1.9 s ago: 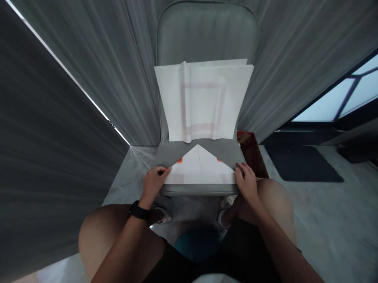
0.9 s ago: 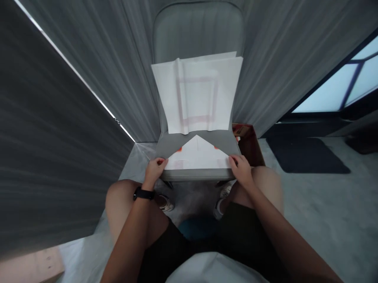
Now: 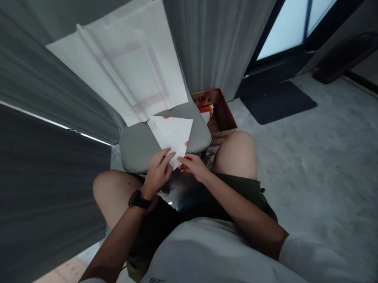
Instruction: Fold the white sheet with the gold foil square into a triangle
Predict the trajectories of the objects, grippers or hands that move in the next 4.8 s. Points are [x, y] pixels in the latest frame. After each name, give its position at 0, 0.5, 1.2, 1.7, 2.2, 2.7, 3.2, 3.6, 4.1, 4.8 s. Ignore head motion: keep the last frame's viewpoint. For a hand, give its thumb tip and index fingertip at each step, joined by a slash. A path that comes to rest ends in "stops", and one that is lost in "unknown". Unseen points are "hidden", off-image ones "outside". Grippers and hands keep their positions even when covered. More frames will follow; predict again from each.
folded white paper with orange marks: [174, 137] [171, 137] [172, 138] [172, 136] [169, 139] [169, 139] [168, 139] [172, 142] [172, 143] [170, 144]
left hand: [168, 162]/[175, 152] [169, 169]/[174, 160] [167, 169]/[171, 163] [167, 166]/[170, 165] [160, 166]/[164, 168] [164, 166]/[164, 167] [164, 166]/[165, 166] [168, 168]/[168, 167] [167, 168]/[169, 168] [169, 167]/[177, 172]
right hand: [176, 158]/[179, 159] [189, 163]/[179, 152] [181, 162]/[176, 163] [179, 158]/[180, 160] [175, 164]/[175, 164] [176, 161]/[177, 163] [175, 161]/[177, 163] [173, 168]/[179, 172] stops

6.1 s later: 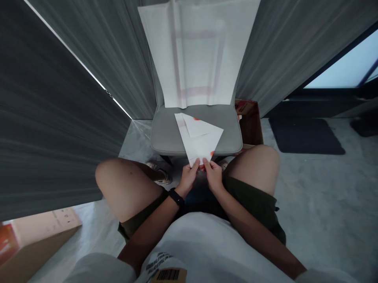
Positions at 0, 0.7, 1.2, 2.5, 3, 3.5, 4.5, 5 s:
folded white paper with orange marks: [199, 138] [204, 135] [202, 136] [207, 134] [214, 131] [207, 133] [201, 133] [202, 134]
left hand: [200, 159]/[202, 167] [189, 154]/[202, 160] [200, 161]/[201, 167] [191, 154]/[193, 165] [171, 144]/[174, 146] [167, 131]/[169, 131] [183, 146]/[180, 153] [195, 155]/[193, 163]
right hand: [203, 157]/[201, 166] [209, 155]/[204, 164] [207, 156]/[204, 164] [204, 158]/[201, 166] [232, 147]/[233, 150] [230, 122]/[227, 122] [201, 166]/[203, 165] [197, 157]/[196, 159]

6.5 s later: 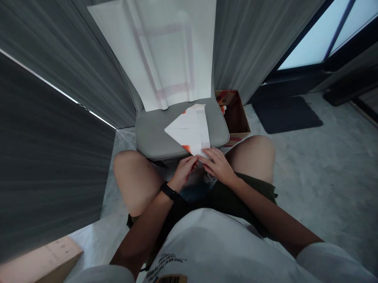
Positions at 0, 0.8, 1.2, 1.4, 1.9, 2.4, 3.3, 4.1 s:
folded white paper with orange marks: [191, 130] [193, 134] [193, 135] [193, 134] [192, 135] [191, 137] [188, 140] [189, 142]
left hand: [201, 156]/[198, 161] [192, 148]/[188, 158] [189, 148]/[186, 158] [189, 147]/[187, 158] [185, 146]/[185, 156] [180, 145]/[178, 155] [167, 142]/[167, 153] [166, 142]/[167, 150]
right hand: [205, 163]/[197, 156] [204, 167]/[197, 167] [203, 169]/[195, 169] [201, 167]/[196, 165] [203, 169]/[193, 168] [203, 169]/[194, 166] [203, 173]/[195, 170] [198, 191]/[192, 186]

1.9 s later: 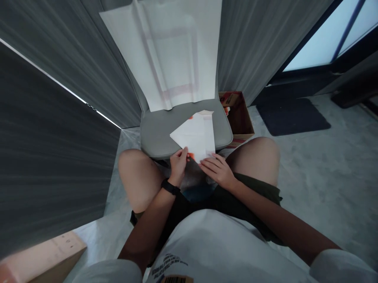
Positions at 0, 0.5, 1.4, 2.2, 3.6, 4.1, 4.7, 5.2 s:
folded white paper with orange marks: [196, 135] [194, 137] [191, 139] [192, 142] [192, 136] [192, 135] [187, 134] [183, 135]
left hand: [189, 145]/[188, 155] [184, 144]/[181, 155] [171, 141]/[170, 152] [170, 141]/[170, 149] [183, 149]/[183, 159] [173, 148]/[176, 157] [194, 151]/[195, 157] [205, 152]/[200, 163]
right hand: [206, 169]/[196, 168] [206, 168]/[197, 166] [206, 172]/[198, 169] [201, 190]/[195, 185] [203, 147]/[200, 153] [213, 146]/[210, 151] [203, 149]/[199, 154] [222, 158]/[218, 155]

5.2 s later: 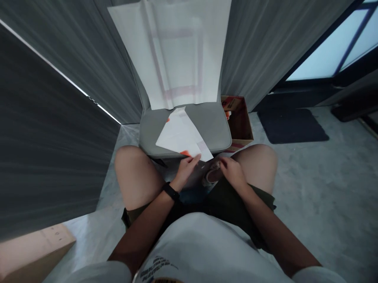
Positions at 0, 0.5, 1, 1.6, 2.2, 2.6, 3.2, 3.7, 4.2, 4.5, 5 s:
left hand: [203, 154]/[197, 165] [199, 160]/[193, 166] [192, 153]/[192, 158] [194, 158]/[192, 156] [193, 159]/[192, 157] [194, 161]/[191, 162] [195, 160]/[194, 156] [200, 160]/[197, 158] [193, 154]/[192, 157] stops
right hand: [219, 162]/[216, 159] [205, 164]/[196, 156] [202, 166]/[194, 161] [196, 162]/[194, 162] [201, 165]/[195, 164] [203, 165]/[197, 163] [202, 160]/[200, 160] [203, 154]/[204, 161] [200, 155]/[199, 158] [199, 154]/[199, 158] [199, 155]/[203, 155]

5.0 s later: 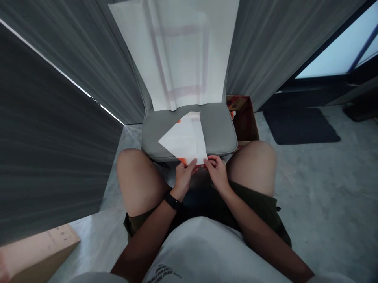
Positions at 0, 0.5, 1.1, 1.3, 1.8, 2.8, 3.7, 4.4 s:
right hand: [203, 159]/[207, 158] [202, 160]/[206, 161] [202, 159]/[205, 162] [201, 159]/[205, 161] [200, 159]/[202, 162] [198, 160]/[199, 165] stops

